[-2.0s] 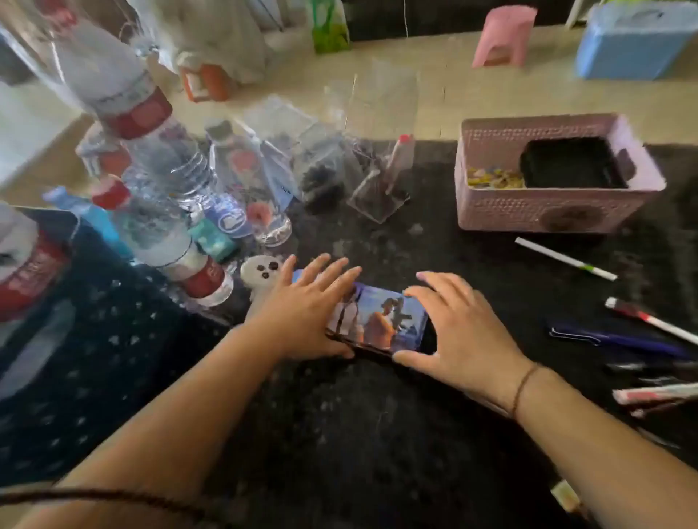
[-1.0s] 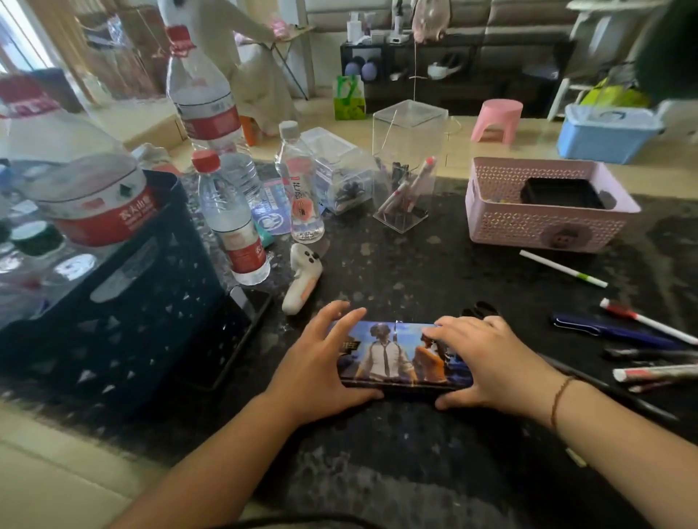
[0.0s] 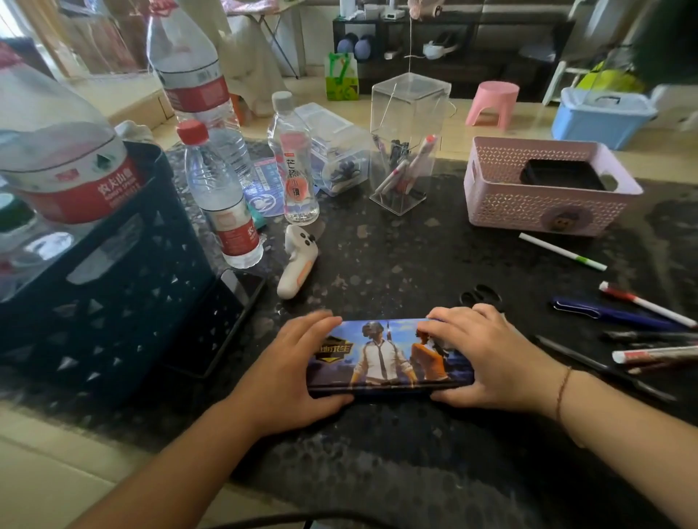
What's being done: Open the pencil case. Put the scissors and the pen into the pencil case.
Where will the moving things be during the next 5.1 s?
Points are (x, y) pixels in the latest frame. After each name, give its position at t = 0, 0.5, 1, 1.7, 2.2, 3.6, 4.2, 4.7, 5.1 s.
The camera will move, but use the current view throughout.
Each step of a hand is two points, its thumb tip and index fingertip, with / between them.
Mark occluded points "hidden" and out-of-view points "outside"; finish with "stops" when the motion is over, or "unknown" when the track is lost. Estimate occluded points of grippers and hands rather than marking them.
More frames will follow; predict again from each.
printed tin pencil case: (389, 356) (388, 354) (382, 340) (377, 320) (386, 326) (387, 283) stops
blue inner tray of the pencil case: hidden hidden (382, 358) (382, 358) (387, 361) (401, 439) (392, 367) stops
black-handled scissors: (483, 299) (483, 299) (483, 299) (483, 299) (483, 299) (483, 299) (483, 299) (545, 321) (555, 295)
left hand: (355, 398)/(346, 316) (351, 392)/(356, 311) (348, 316)/(349, 320) (351, 275)/(349, 265) (355, 412)/(362, 323) (399, 507)/(396, 386) (429, 410)/(414, 337) (466, 352)/(457, 331) (335, 315)/(321, 290)
right hand: (432, 398)/(414, 322) (432, 403)/(430, 290) (432, 403)/(467, 276) (447, 395)/(442, 359) (446, 392)/(449, 402) (454, 499)/(453, 428) (530, 410)/(528, 383) (519, 334)/(530, 338) (544, 313)/(556, 326)

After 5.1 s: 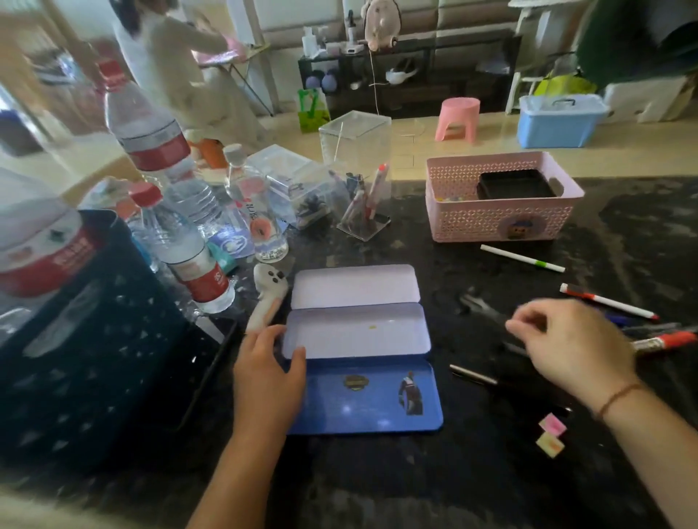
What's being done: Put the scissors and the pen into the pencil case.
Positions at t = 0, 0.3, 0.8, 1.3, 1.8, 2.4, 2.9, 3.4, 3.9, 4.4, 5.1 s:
black-handled scissors: (489, 311) (340, 337) (338, 344) (334, 350) stops
thick red whiteboard marker: (660, 342) (660, 342) (660, 342) (623, 351) (622, 352) (376, 312) (319, 317) (337, 316) stops
blue fountain pen: (618, 320) (618, 320) (618, 320) (618, 320) (618, 320) (618, 320) (618, 320) (555, 316) (382, 306) (344, 326) (368, 325)
left hand: (302, 350)/(287, 327) (287, 342)/(286, 316) (316, 351)/(309, 361) (350, 343)/(341, 349) (332, 348)/(331, 354) (314, 343)/(311, 335) (318, 354)/(314, 346) (322, 343)/(321, 340) (319, 337)/(315, 334) (331, 339)/(323, 339) (374, 336)/(358, 333)
right hand: (498, 324)/(508, 336) (364, 327)/(370, 331) (377, 329)/(373, 330) (662, 376)/(648, 366) (647, 368)/(633, 346) (382, 323)/(385, 313) (334, 311)/(331, 303) (562, 320)/(559, 312) (397, 308)/(394, 307) (367, 323)/(368, 315) (659, 323)/(654, 320)

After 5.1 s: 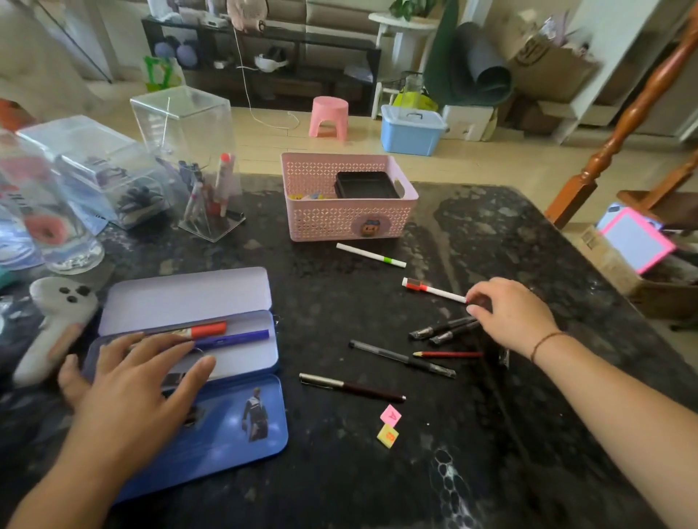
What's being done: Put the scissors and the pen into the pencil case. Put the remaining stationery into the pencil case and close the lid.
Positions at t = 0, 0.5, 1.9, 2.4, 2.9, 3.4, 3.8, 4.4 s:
blue inner tray of the pencil case: (202, 431) (202, 431) (202, 431) (202, 431) (202, 431) (202, 431) (202, 431) (181, 419)
thin white marker with red cap: (440, 291) (351, 269) (217, 351) (215, 353) (177, 358) stops
small pink eraser: (390, 416) (390, 416) (389, 412) hidden hidden hidden (239, 363) (213, 361)
small yellow eraser: (387, 435) (387, 435) (387, 438) (383, 432) (217, 355) (224, 364) stops
left hand: (207, 358)/(196, 354) (143, 369)/(148, 338) (221, 366)/(223, 362) (214, 374)/(211, 352) (177, 373)/(183, 351) (176, 367)/(177, 350) (136, 391)/(154, 378) (27, 476)/(4, 506)
right hand: (469, 307)/(466, 304) (364, 282)/(364, 281) (401, 455)/(374, 431) (394, 430)/(375, 425) (222, 349)/(219, 341) (240, 357)/(229, 348) (229, 372)/(237, 367) (264, 420)/(259, 431)

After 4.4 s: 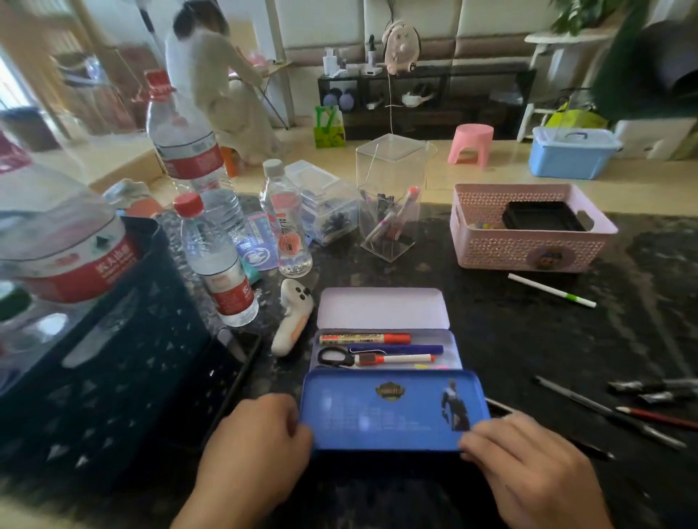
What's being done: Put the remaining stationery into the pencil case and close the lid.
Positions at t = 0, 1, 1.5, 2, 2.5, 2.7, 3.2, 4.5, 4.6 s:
printed tin pencil case: (384, 330) (383, 329) (401, 368) (414, 370) (405, 363) (407, 363) (405, 365) stops
blue inner tray of the pencil case: (393, 410) (381, 356) (396, 399) (407, 399) stops
black gel pen: outside outside outside outside outside outside (398, 400) (404, 424) (404, 424)
black gel pen: (652, 385) (652, 385) (652, 385) (652, 385) (652, 385) (652, 385) (652, 385) (596, 354) (462, 379)
left hand: (303, 421)/(290, 438) (312, 355)/(321, 354) (330, 401)/(312, 404) (334, 383)/(315, 397) (463, 432)/(416, 370) (466, 430)/(418, 360) (365, 368)/(372, 359) (360, 369)/(367, 353) (373, 371)/(376, 352)
right hand: (472, 432)/(466, 441) (453, 349)/(448, 337) (490, 394)/(481, 398) (506, 379)/(504, 381) outside outside (428, 422)/(415, 412) (607, 361)/(598, 360) (481, 384)/(477, 382)

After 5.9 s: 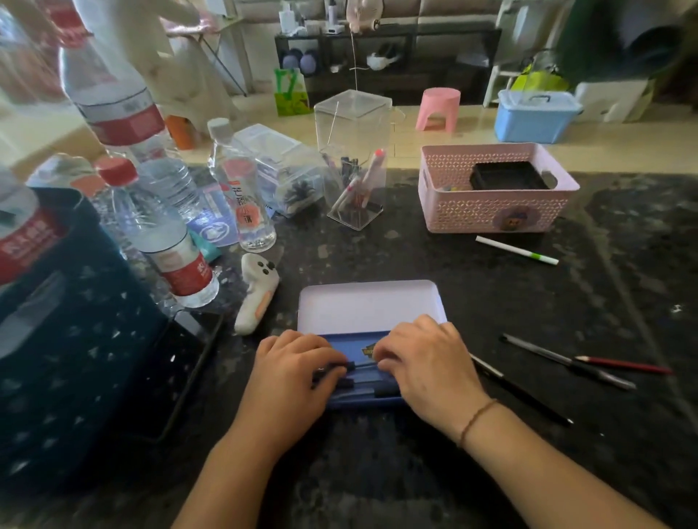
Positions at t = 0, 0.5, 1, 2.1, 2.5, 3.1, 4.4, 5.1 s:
printed tin pencil case: (373, 336) (373, 336) (373, 336) (373, 336) (373, 336) (373, 336) (371, 341) (409, 338)
black gel pen: (358, 366) (384, 372) stops
dark pen with silver cap: (518, 388) (532, 394) (412, 333) (375, 362) stops
white pen with green band: (517, 250) (517, 250) (517, 250) (360, 353) (368, 357) (357, 350) stops
black gel pen: (568, 362) (568, 362) (568, 362) (568, 362) (544, 354) (392, 320) (360, 339) (360, 339)
left hand: (343, 369)/(346, 363) (516, 401)/(518, 368) (390, 340)/(387, 339) (357, 347)/(360, 340) (361, 352)/(369, 346) (330, 345)/(334, 333) (301, 326)/(301, 310) (320, 320)/(322, 304)
right hand: (376, 362)/(374, 361) (547, 423)/(553, 410) (543, 295)/(548, 275) (389, 346)/(389, 338) (545, 364)/(549, 359) (375, 324)/(374, 316) (390, 318)/(388, 316) (464, 303)/(475, 285)

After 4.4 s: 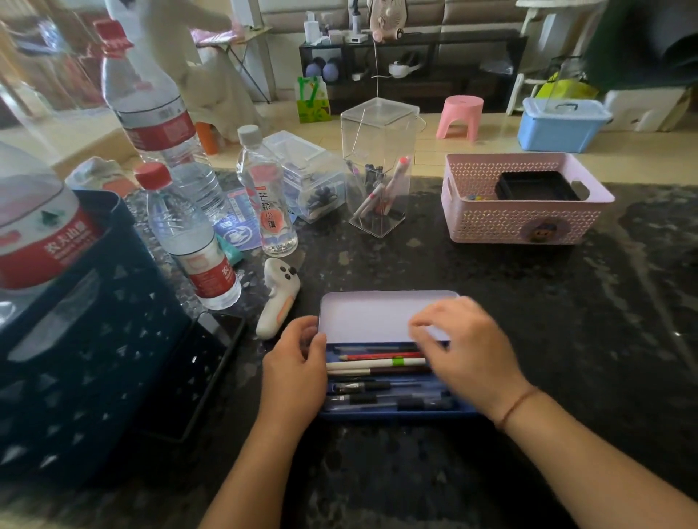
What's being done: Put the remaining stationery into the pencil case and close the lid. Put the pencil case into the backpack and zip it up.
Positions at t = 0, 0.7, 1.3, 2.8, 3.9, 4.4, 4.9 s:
printed tin pencil case: (393, 351) (431, 350) (441, 375) (527, 260) hidden hidden hidden
left hand: (323, 333)/(322, 316) (341, 328)/(344, 311) (437, 364)/(408, 315) (502, 243)/(488, 243) unknown
right hand: (413, 329)/(411, 326) (490, 316)/(501, 297) (478, 352)/(470, 324) (618, 263)/(596, 266) unknown

